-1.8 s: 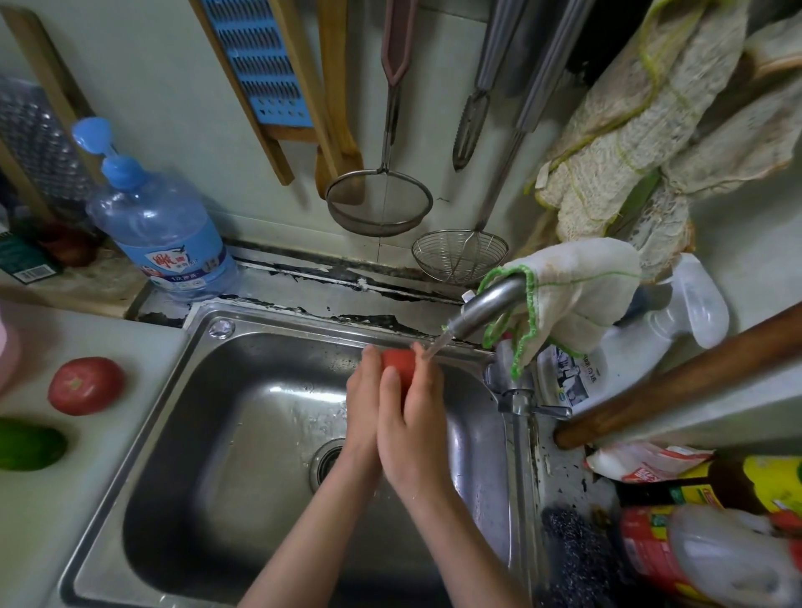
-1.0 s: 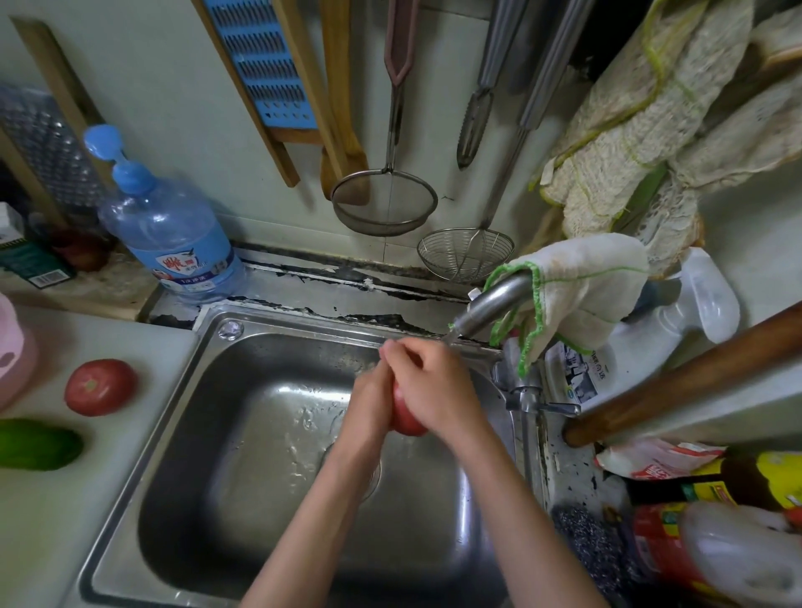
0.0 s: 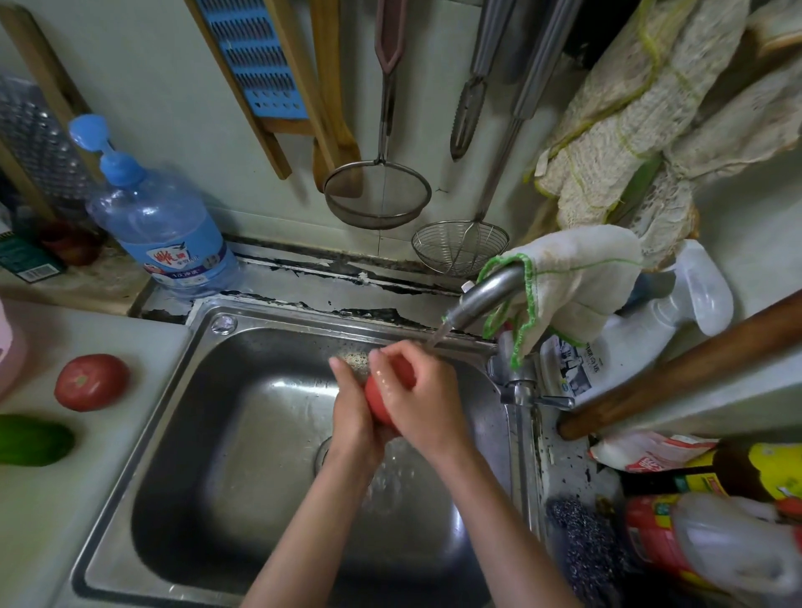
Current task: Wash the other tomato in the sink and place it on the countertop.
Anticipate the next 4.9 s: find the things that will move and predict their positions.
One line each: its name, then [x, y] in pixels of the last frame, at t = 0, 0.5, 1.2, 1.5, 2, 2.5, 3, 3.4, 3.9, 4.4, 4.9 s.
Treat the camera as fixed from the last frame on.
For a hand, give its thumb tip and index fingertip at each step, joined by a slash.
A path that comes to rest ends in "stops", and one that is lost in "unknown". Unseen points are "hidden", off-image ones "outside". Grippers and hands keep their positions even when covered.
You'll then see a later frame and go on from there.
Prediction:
red tomato: [386, 389] [406, 377] [398, 371] [398, 383] [392, 384] [407, 393] [403, 380] [411, 385] [399, 381] [388, 377] [399, 391]
left hand: [338, 352]/[401, 361] [391, 342]/[410, 357] [359, 353]/[391, 362] [387, 338]/[411, 353] [382, 353]/[410, 374] [388, 346]/[420, 368] [384, 333]/[419, 356] [408, 352]/[425, 361] [407, 344]/[436, 348] [376, 357]/[403, 358] [359, 344]/[393, 367]
right hand: [371, 349]/[371, 367] [423, 339]/[400, 340] [379, 360]/[386, 341] [402, 343]/[393, 340] [399, 338]/[379, 358] [406, 328]/[378, 349] [407, 361]/[406, 340] [416, 347]/[404, 338] [405, 331]/[397, 356] [363, 371]/[371, 332] [402, 340]/[387, 353]

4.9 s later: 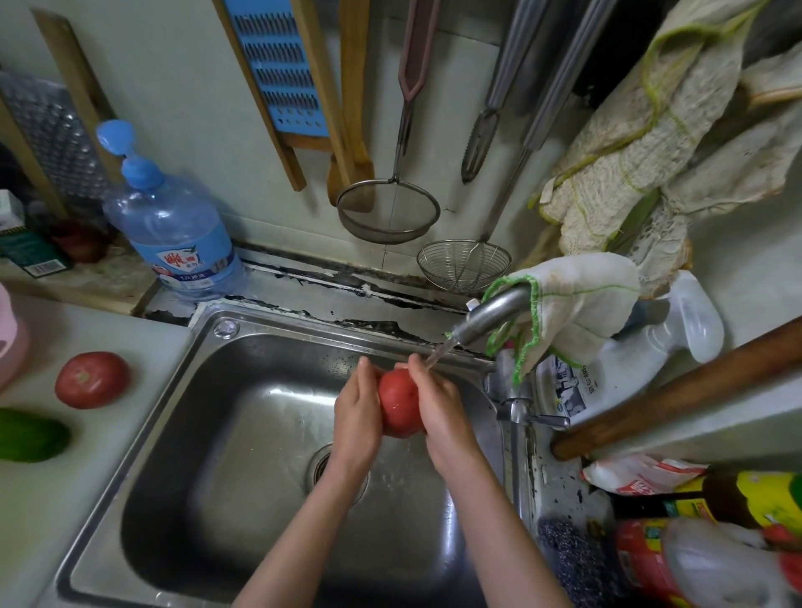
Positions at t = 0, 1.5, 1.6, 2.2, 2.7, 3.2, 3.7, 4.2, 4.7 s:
red tomato: [400, 402] [397, 385] [409, 380] [413, 405] [416, 399] [418, 387] [407, 403] [390, 417] [395, 409]
left hand: [363, 355]/[394, 379] [395, 364]/[421, 368] [395, 352]/[433, 367] [396, 371]/[429, 386] [417, 367]/[431, 384] [412, 367]/[437, 383] [409, 366]/[428, 390] [389, 373]/[417, 394] [413, 365]/[419, 359]
right hand: [405, 352]/[389, 364] [376, 369]/[377, 355] [394, 351]/[387, 365] [416, 397]/[407, 376] [500, 436]/[498, 418] [532, 422]/[522, 418] [477, 411]/[468, 403] [399, 358]/[386, 389] [402, 369]/[382, 371]

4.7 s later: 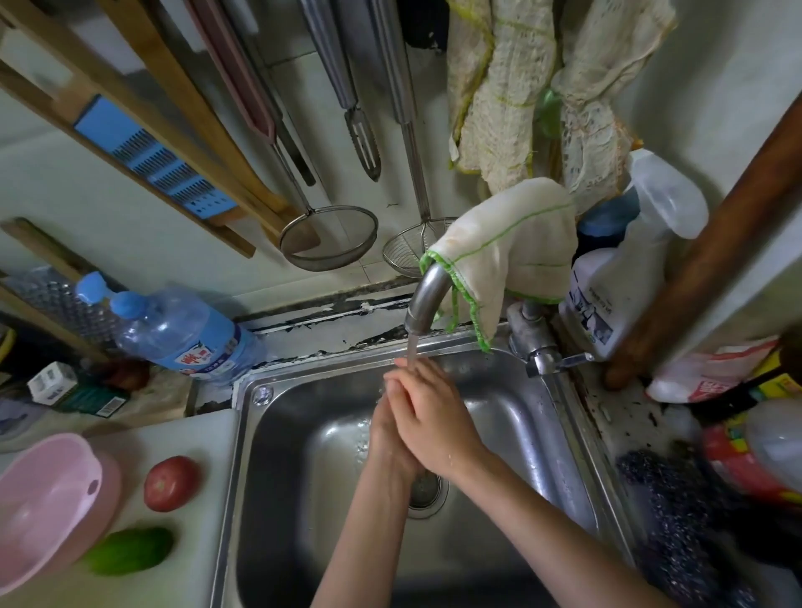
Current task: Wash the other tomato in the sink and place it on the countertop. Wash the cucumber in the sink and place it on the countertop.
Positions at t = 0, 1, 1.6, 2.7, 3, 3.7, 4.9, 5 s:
red tomato: [411, 412] [418, 395] [423, 412] [410, 451] [326, 471] [151, 438] [167, 441] [167, 441]
short green cucumber: [129, 550] [129, 550] [129, 550] [129, 550] [129, 550] [128, 552] [115, 554] [97, 543]
left hand: [413, 365]/[418, 356] [399, 361]/[438, 373] [409, 381]/[424, 386] [380, 469]/[372, 433] [285, 492]/[286, 471] [132, 563]/[114, 537] [115, 573]/[106, 538] [100, 562]/[91, 536]
right hand: [395, 375]/[386, 383] [530, 389]/[561, 360] [526, 371]/[567, 351] [392, 465]/[399, 421] [309, 482]/[328, 439] [135, 438]/[163, 416] [125, 477]/[152, 444] [105, 504]/[125, 469]

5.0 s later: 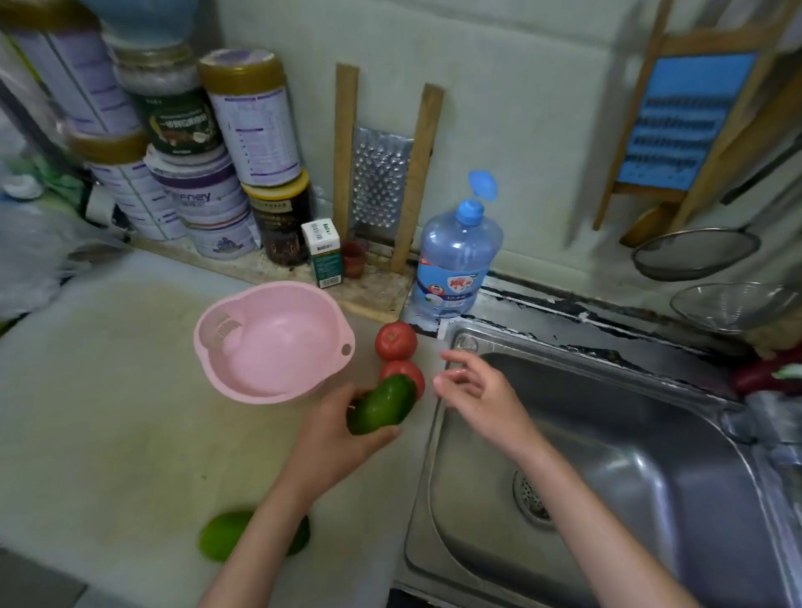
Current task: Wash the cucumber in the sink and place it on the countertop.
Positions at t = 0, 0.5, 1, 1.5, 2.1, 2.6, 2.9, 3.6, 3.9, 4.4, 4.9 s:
short green cucumber: [382, 405] [608, 420] [738, 456] [748, 432] [744, 435] [750, 440] [720, 455] [736, 449] [723, 448] [729, 446] [730, 427]
left hand: [399, 426]/[378, 396] [621, 402]/[621, 411] [732, 427]/[769, 455] [745, 405]/[769, 424] [732, 402]/[766, 424] [732, 420]/[761, 430] [714, 419]/[727, 435] [708, 411]/[742, 435] [689, 419]/[724, 447] [709, 412]/[722, 428] [752, 461]/[712, 407]
right hand: [432, 378]/[436, 354] [653, 438]/[653, 408] outside outside outside [767, 430]/[760, 398] [713, 383]/[698, 398] [747, 393]/[740, 392] [723, 419]/[720, 398] [741, 401]/[729, 395] [717, 398]/[727, 388]

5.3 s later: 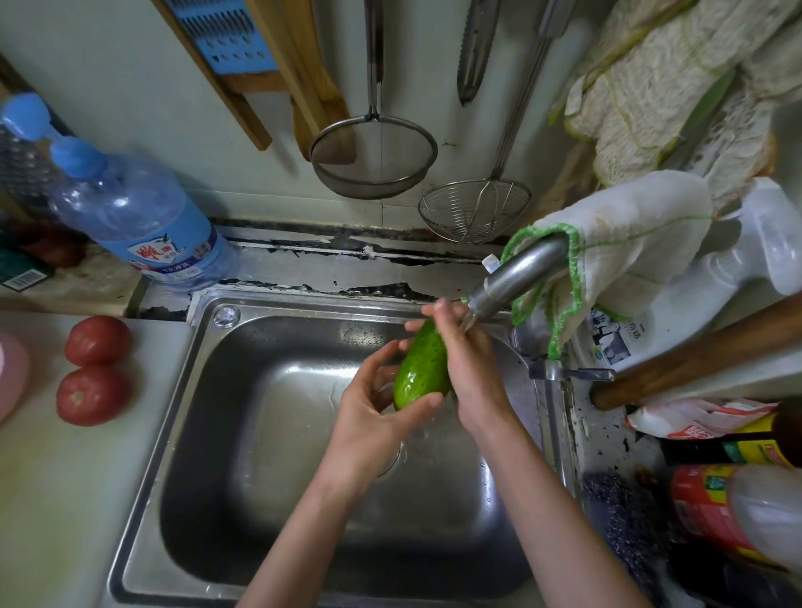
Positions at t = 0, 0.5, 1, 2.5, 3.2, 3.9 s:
short green cucumber: [427, 360] [422, 370] [424, 361] [435, 364] [439, 367] [459, 376]
left hand: [438, 404]/[409, 341] [438, 406]/[403, 344] [422, 397]/[401, 350] [421, 305]/[426, 330] [451, 330]/[447, 321] [460, 340]/[467, 316]
right hand: [423, 304]/[420, 311] [414, 326]/[419, 325] [424, 351]/[430, 325] [459, 332]/[443, 374] [473, 337]/[441, 368] [484, 344]/[442, 368]

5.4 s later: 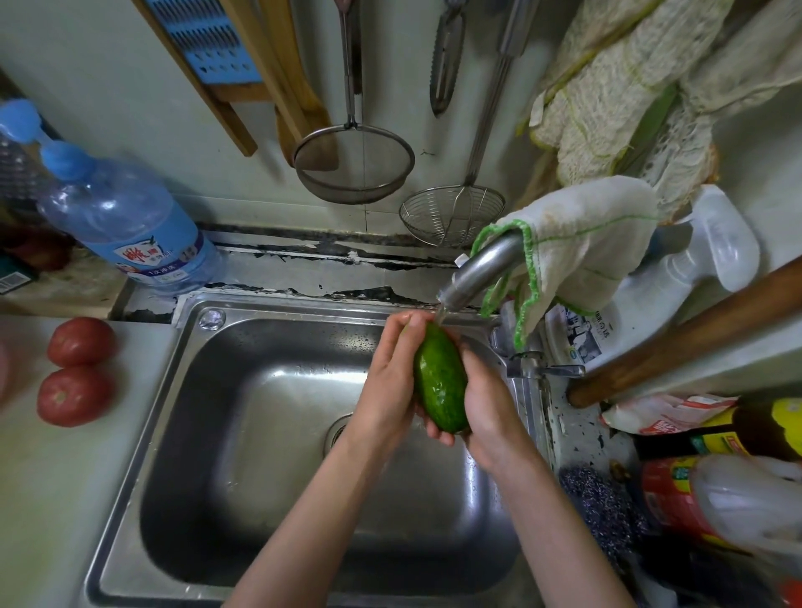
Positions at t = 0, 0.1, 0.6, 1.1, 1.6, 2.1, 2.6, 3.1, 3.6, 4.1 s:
short green cucumber: [440, 377] [438, 376] [439, 364] [428, 362] [432, 365] [434, 363] [423, 358] [423, 363] [428, 358] [429, 351]
left hand: [428, 317]/[437, 324] [435, 330]/[442, 320] [451, 344]/[436, 304] [438, 355]/[430, 298] [436, 373]/[433, 299] [439, 352]/[431, 296] [399, 307]/[427, 294] [407, 311]/[433, 297] [409, 306]/[437, 290] [421, 306]/[433, 294]
right hand: [457, 338]/[416, 363] [456, 337]/[416, 362] [446, 339]/[409, 360] [446, 335]/[408, 359] [445, 337]/[412, 361] [447, 323]/[401, 355] [420, 349]/[407, 345] [414, 358]/[404, 362] [415, 353]/[405, 363] [422, 356]/[424, 341]

